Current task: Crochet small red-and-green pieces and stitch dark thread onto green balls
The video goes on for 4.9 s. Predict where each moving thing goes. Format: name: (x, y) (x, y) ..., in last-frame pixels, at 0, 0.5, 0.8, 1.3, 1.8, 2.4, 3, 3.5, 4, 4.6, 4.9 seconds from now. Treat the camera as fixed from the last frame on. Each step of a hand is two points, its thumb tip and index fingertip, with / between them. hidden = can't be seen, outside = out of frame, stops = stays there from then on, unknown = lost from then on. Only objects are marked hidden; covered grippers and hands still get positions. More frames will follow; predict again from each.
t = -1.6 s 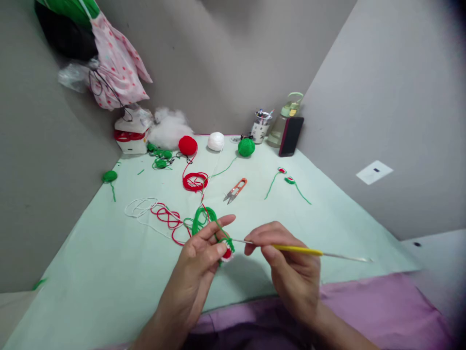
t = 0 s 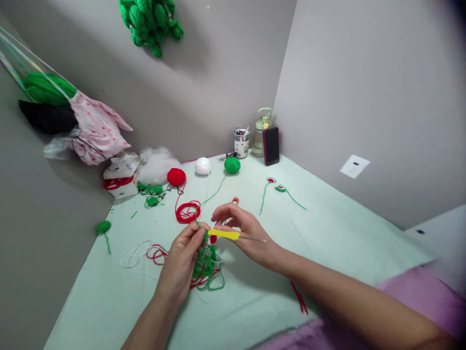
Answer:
yellow-handled crochet hook: (224, 234) (232, 236) (211, 253) (187, 248) (183, 244) (181, 240) (180, 244) (175, 254) (177, 255) (233, 254) (240, 254)
small red, white and green crochet piece: (211, 238) (209, 242) (206, 244) (191, 235) (187, 229) (187, 231) (187, 231) (185, 233) (186, 233) (199, 249) (210, 261)
orange thread snips: (235, 201) (235, 201) (235, 201) (228, 217) (224, 214) (209, 237) (206, 234) (201, 236) (200, 233) (248, 211) (248, 211)
left hand: (205, 226)/(207, 231) (210, 233)/(209, 231) (206, 231)/(205, 236) (192, 227)/(188, 231) (187, 223)/(181, 226) (188, 221)/(182, 223) (189, 224)/(183, 225) (186, 223)/(181, 224) (188, 224)/(181, 225) (200, 239)/(197, 231) (211, 262)/(196, 229)
right hand: (212, 229)/(216, 222) (205, 243)/(209, 239) (207, 239)/(209, 240) (230, 210)/(221, 211) (234, 214)/(230, 220) (212, 233)/(212, 253) (211, 231)/(209, 251) (210, 234)/(208, 254) (210, 233)/(211, 254) (216, 261)/(198, 254) (227, 254)/(219, 259)

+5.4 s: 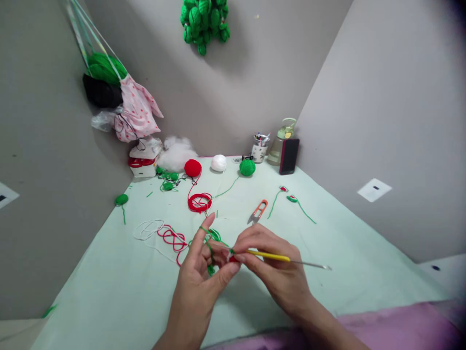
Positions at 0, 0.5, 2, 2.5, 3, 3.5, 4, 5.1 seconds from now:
yellow-handled crochet hook: (271, 256) (268, 255) (297, 254) (293, 248) (278, 235) (265, 323) (283, 267) (277, 231)
left hand: (236, 256)/(208, 215) (233, 248)/(218, 223) (230, 253)/(223, 226) (225, 247)/(225, 228) (234, 252)/(228, 230) (234, 254)/(221, 225) (237, 252)/(225, 226) (240, 263)/(236, 233)
right hand: (235, 255)/(232, 254) (237, 251)/(234, 247) (264, 254)/(247, 259) (261, 248)/(248, 250) (263, 239)/(250, 248) (243, 279)/(225, 271) (247, 257)/(234, 255) (266, 236)/(257, 247)

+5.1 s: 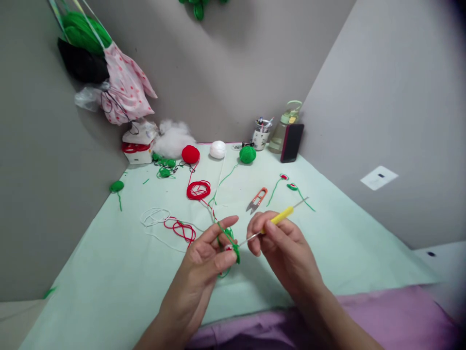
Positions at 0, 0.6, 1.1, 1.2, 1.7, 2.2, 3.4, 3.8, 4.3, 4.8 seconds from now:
yellow-handled crochet hook: (278, 218) (281, 219) (294, 270) (302, 244) (295, 234) (284, 238) (280, 228) (288, 227) (298, 251) (301, 266)
small red, white and green crochet piece: (232, 252) (232, 248) (232, 246) (228, 242) (226, 240) (239, 252) (239, 246) (236, 251) stops
left hand: (238, 249)/(234, 219) (235, 243)/(230, 221) (231, 239)/(230, 217) (229, 237)/(227, 217) (229, 233)/(230, 217) (237, 244)/(231, 215) (240, 243)/(232, 220) (234, 242)/(232, 224) stops
right hand: (265, 222)/(255, 234) (265, 224)/(253, 237) (253, 250)/(238, 246) (264, 240)/(249, 239) (262, 235)/(251, 237) (257, 237)/(247, 238) (258, 233)/(248, 236) (267, 231)/(253, 241) (266, 251)/(249, 253) (265, 256)/(247, 259)

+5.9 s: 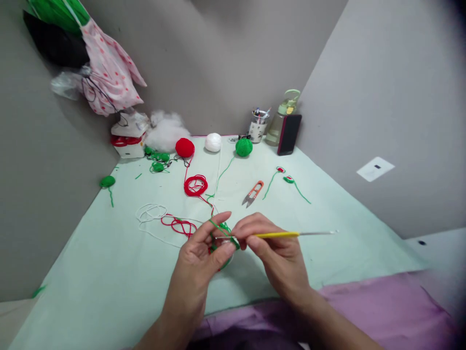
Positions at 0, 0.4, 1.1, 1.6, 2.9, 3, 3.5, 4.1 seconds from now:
yellow-handled crochet hook: (277, 234) (277, 216) (292, 277) (282, 235) (265, 304) (291, 273) (290, 224) (293, 227)
small red, white and green crochet piece: (232, 243) (232, 243) (229, 241) (231, 241) (230, 241) (230, 244) (222, 242) (219, 239)
left hand: (231, 239)/(224, 214) (228, 235)/(225, 216) (230, 239)/(219, 214) (231, 238)/(222, 211) (231, 237)/(220, 210) (226, 233)/(225, 212) (223, 231)/(218, 210) (223, 228)/(221, 207)
right hand: (250, 235)/(238, 237) (261, 221)/(248, 231) (251, 256)/(232, 251) (253, 236)/(238, 239) (243, 263)/(225, 255) (251, 250)/(235, 244) (262, 230)/(249, 235) (258, 230)/(246, 231)

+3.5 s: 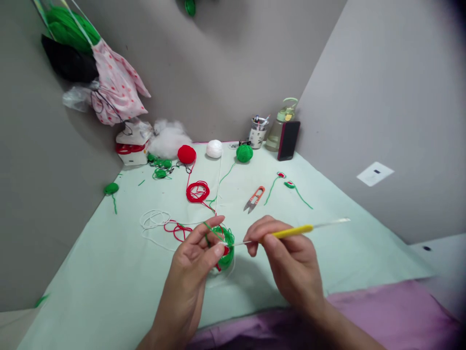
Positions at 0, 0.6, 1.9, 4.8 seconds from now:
yellow-handled crochet hook: (291, 231) (294, 234) (292, 236) (290, 248)
small red, white and green crochet piece: (224, 249) (222, 246) (231, 254) (253, 255)
left hand: (226, 239)/(220, 217) (226, 235)/(223, 214) (231, 243)/(227, 242) unknown
right hand: (264, 237)/(252, 243) (260, 237)/(248, 238) (264, 238)/(251, 241) (251, 241)/(255, 240)

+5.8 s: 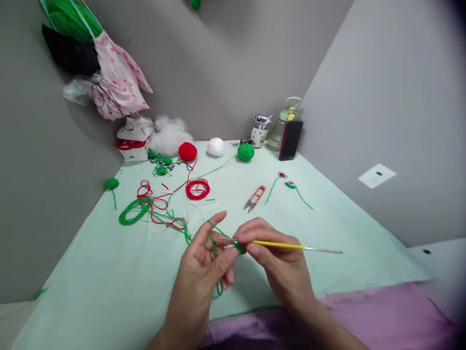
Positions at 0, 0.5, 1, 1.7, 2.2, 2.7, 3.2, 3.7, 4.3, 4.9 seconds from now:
yellow-handled crochet hook: (278, 245) (272, 226) (281, 232) (282, 250) (284, 246) (288, 229) (302, 319) (292, 240) (302, 287) (288, 240)
small red, white and green crochet piece: (240, 247) (254, 250) (252, 242) (236, 245) (240, 247) (238, 248) (233, 246) (239, 249) (232, 248) (237, 249)
loose green yarn: (142, 212) (176, 237) (137, 212) (144, 213) stops
left hand: (241, 245)/(226, 216) (175, 203)/(169, 220) (107, 216)/(177, 231) (242, 239)/(235, 216) (238, 239)/(232, 217) (235, 241)/(229, 219) (236, 244)/(223, 216) (239, 244)/(225, 215) (236, 244)/(222, 215) (240, 242)/(230, 214)
right hand: (248, 246)/(241, 243) (254, 232)/(248, 234) (258, 228)/(253, 226) (247, 242)/(243, 240) (250, 245)/(244, 243) (268, 232)/(257, 240) (249, 269)/(237, 263) (261, 240)/(251, 242) (254, 264)/(239, 259) (261, 240)/(250, 245)

